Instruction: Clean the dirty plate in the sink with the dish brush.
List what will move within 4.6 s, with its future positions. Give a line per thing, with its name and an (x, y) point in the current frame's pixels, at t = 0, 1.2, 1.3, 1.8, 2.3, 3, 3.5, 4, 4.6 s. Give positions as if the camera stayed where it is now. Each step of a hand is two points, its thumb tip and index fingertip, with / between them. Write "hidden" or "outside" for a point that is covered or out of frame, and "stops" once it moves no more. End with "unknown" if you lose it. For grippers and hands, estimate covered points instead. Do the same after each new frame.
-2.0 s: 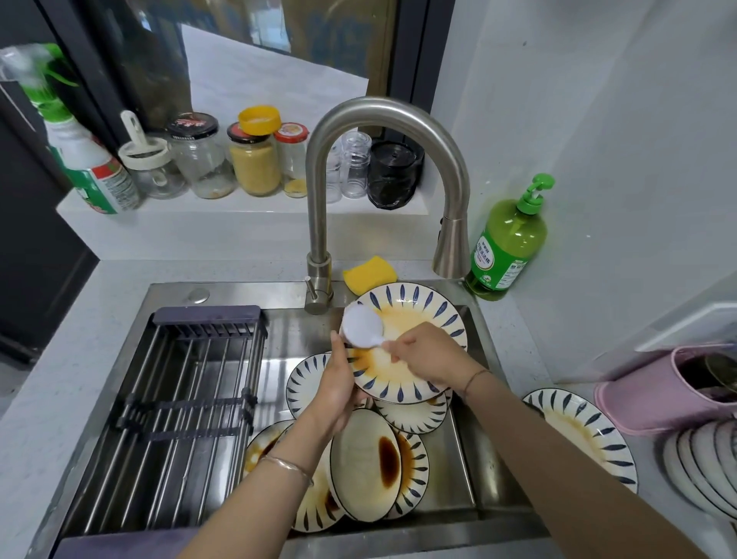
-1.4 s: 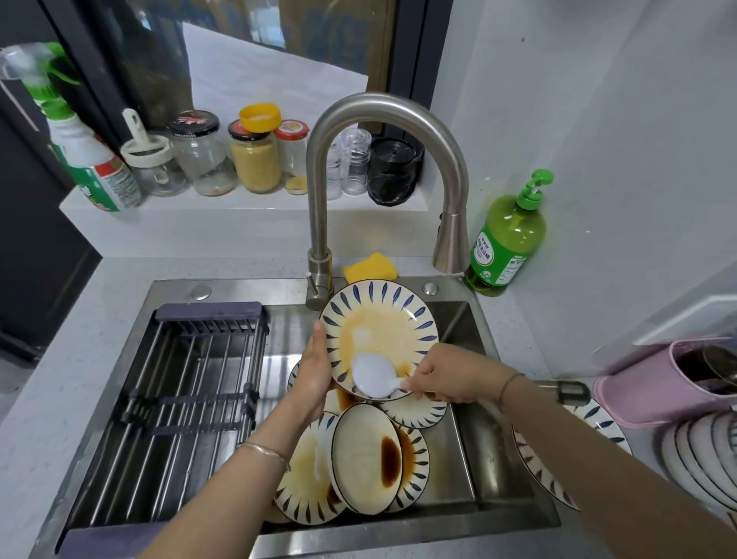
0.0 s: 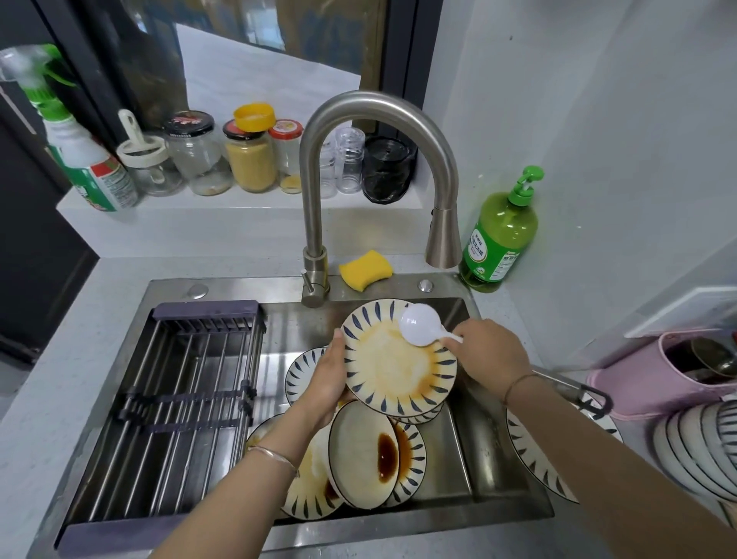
white dish brush with gray handle: (423, 325) (399, 320) (386, 318) (346, 333) (363, 376) (381, 341) (393, 391) (403, 394) (435, 315)
white plate with blue petal rim: (398, 357) (397, 363) (398, 360) (393, 336) (374, 341) (404, 381) (381, 359) (378, 365) (367, 362)
left hand: (341, 331)/(366, 337) (338, 341)/(368, 347) (341, 342)/(373, 349) (319, 328)/(358, 337) (311, 325)/(343, 331) (344, 340)/(374, 353) (321, 335)/(352, 341) (317, 341)/(345, 343) (304, 347)/(337, 356)
right hand: (443, 330)/(459, 344) (414, 325)/(425, 331) (401, 331)/(416, 345) (360, 341)/(391, 353) (383, 375)/(413, 394) (402, 339)/(420, 345) (415, 389)/(447, 400) (425, 393)/(440, 402) (415, 359)/(435, 364)

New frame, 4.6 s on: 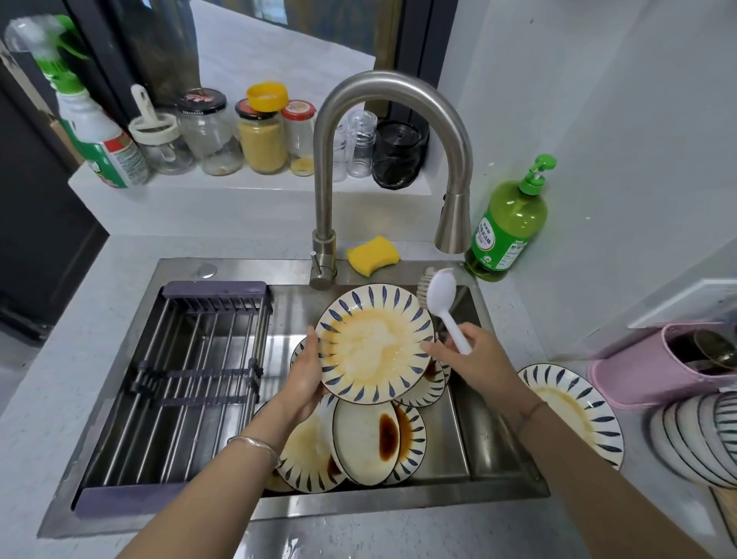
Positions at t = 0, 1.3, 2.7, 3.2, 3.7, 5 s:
white dish brush with gray handle: (443, 300) (430, 311) (364, 328) (427, 306) (432, 340) (369, 360)
white plate with blue petal rim: (374, 343) (376, 362) (381, 355) (376, 355) (362, 338) (369, 315)
left hand: (313, 327)/(344, 338) (374, 371)/(378, 311) (374, 364)/(377, 334) (372, 359)/(370, 318) (358, 339)/(352, 305) (362, 319)/(367, 325)
right hand: (422, 341)/(441, 348) (445, 330)/(434, 338) (391, 343)/(383, 343) (440, 325)/(429, 340) (441, 363)/(428, 376) (387, 382)/(385, 366)

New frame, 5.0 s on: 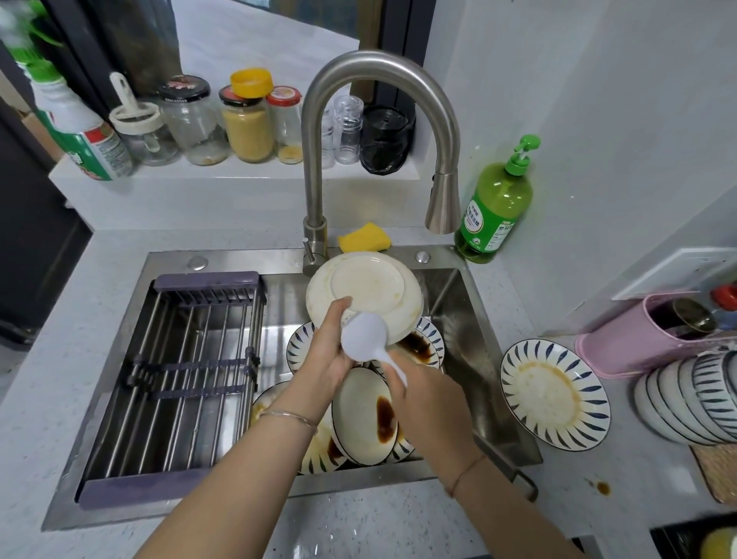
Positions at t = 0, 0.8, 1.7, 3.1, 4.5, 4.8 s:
white dish brush with gray handle: (366, 339) (444, 279) (409, 303) (452, 319) (414, 328) (450, 299)
white plate with blue petal rim: (364, 297) (385, 320) (378, 325) (380, 322) (359, 312) (372, 329)
left hand: (357, 301)/(362, 308) (368, 309)/(373, 309) (349, 300)/(360, 306) (362, 332)/(366, 323) (347, 307)/(345, 306) (355, 314)/(352, 315)
right hand: (385, 358)/(381, 345) (459, 296)/(451, 299) (429, 310)/(430, 321) (410, 324)/(420, 323) (436, 350)/(425, 342) (470, 313)/(468, 317)

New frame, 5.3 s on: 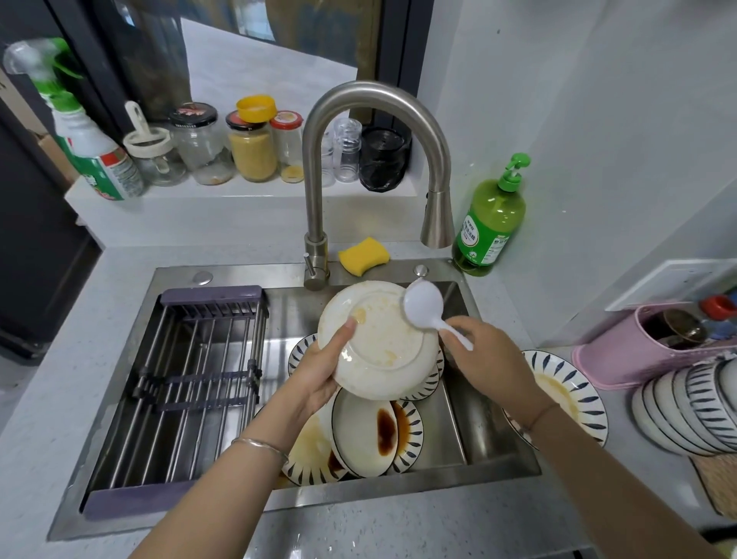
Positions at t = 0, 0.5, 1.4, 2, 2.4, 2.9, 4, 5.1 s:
white dish brush with gray handle: (425, 307) (495, 352) (629, 379) (618, 386) (605, 384) (566, 366) (451, 339) (446, 310)
white plate with blue petal rim: (378, 340) (420, 332) (571, 384) (569, 397) (564, 396) (556, 392) stops
cream plate with thin dark rim: (364, 432) (364, 432) (364, 432) (364, 432) (364, 432) (364, 432) (370, 396) (376, 330)
left hand: (355, 322)/(363, 324) (363, 312)/(405, 342) (526, 336)/(534, 350) (517, 355)/(514, 348) (528, 362)/(509, 345) (433, 354)/(418, 357) (330, 380)/(346, 390) (333, 310)/(344, 311)
right hand: (443, 326)/(440, 331) (486, 311)/(467, 353) (610, 402)/(607, 394) (598, 409)/(598, 410) (587, 409)/(589, 401) (548, 389)/(545, 374) (442, 363)/(437, 357) (455, 328)/(443, 338)

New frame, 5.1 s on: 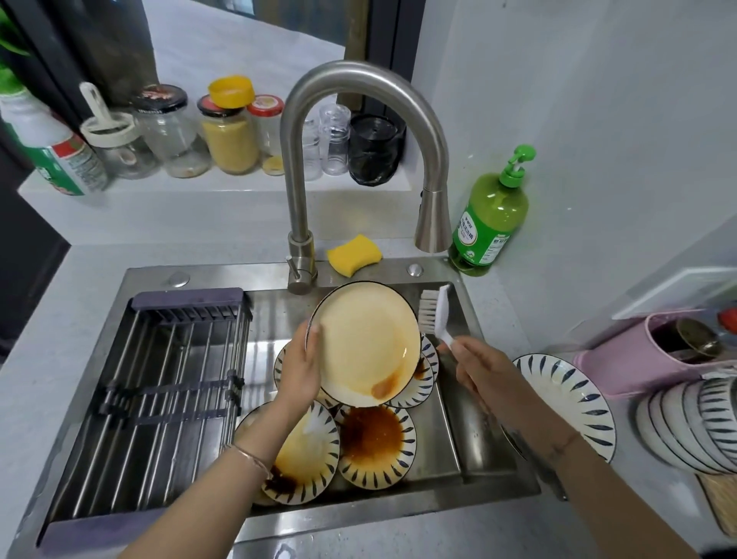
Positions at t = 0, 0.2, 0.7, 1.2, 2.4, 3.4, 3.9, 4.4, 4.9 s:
white dish brush with gray handle: (441, 323) (416, 326) (357, 380) (371, 350) (359, 313) (331, 370) (344, 365) (386, 372) (397, 362)
cream plate with thin dark rim: (364, 343) (373, 352) (380, 362) (366, 365) (384, 352) (365, 345) (359, 345) (350, 348) (359, 356)
left hand: (317, 321)/(330, 321) (316, 340)/(335, 340) (320, 338)/(336, 341) (306, 342)/(330, 345) (318, 338)/(351, 345) (299, 324)/(325, 331) (295, 314)/(324, 325) (282, 324)/(313, 323) (290, 327)/(311, 328)
right hand: (451, 343)/(437, 354) (439, 350)/(433, 357) (378, 372)/(413, 379) (388, 354)/(415, 362) (374, 324)/(390, 347) (353, 377)/(365, 401) (378, 381)/(377, 396) (412, 374)/(438, 402) (419, 362)/(442, 374)

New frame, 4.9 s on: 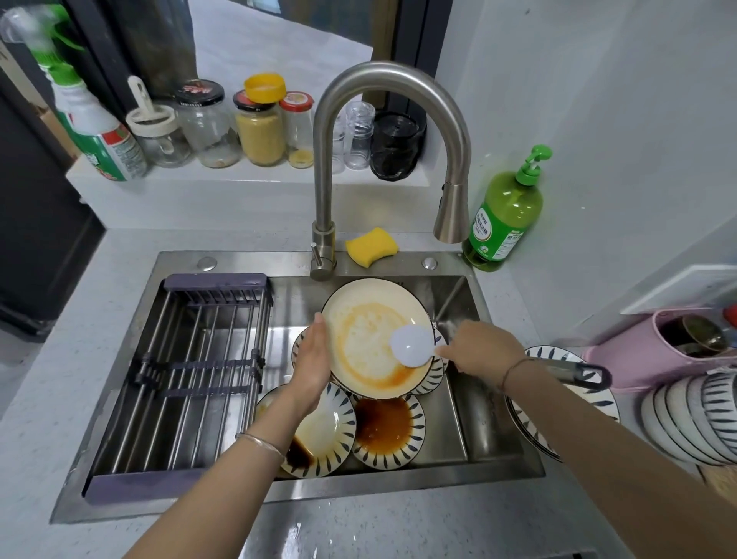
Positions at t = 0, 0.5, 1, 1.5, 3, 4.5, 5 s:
white dish brush with gray handle: (413, 345) (381, 326) (395, 312) (379, 329) (357, 314) (443, 282) (455, 322)
cream plate with thin dark rim: (378, 338) (407, 364) (405, 355) (397, 360) (398, 334) (371, 331) (388, 349)
left hand: (315, 308)/(332, 311) (344, 328)/(371, 337) (342, 323)/(372, 338) (333, 325)/(364, 338) (329, 321)/(368, 330) (309, 315)/(339, 327) (413, 413)/(406, 347)
right hand: (434, 345)/(456, 357) (403, 326)/(428, 341) (416, 315)/(438, 332) (402, 334)/(425, 353) (370, 328)/(386, 355) (417, 314)/(431, 324) (415, 330)/(424, 350)

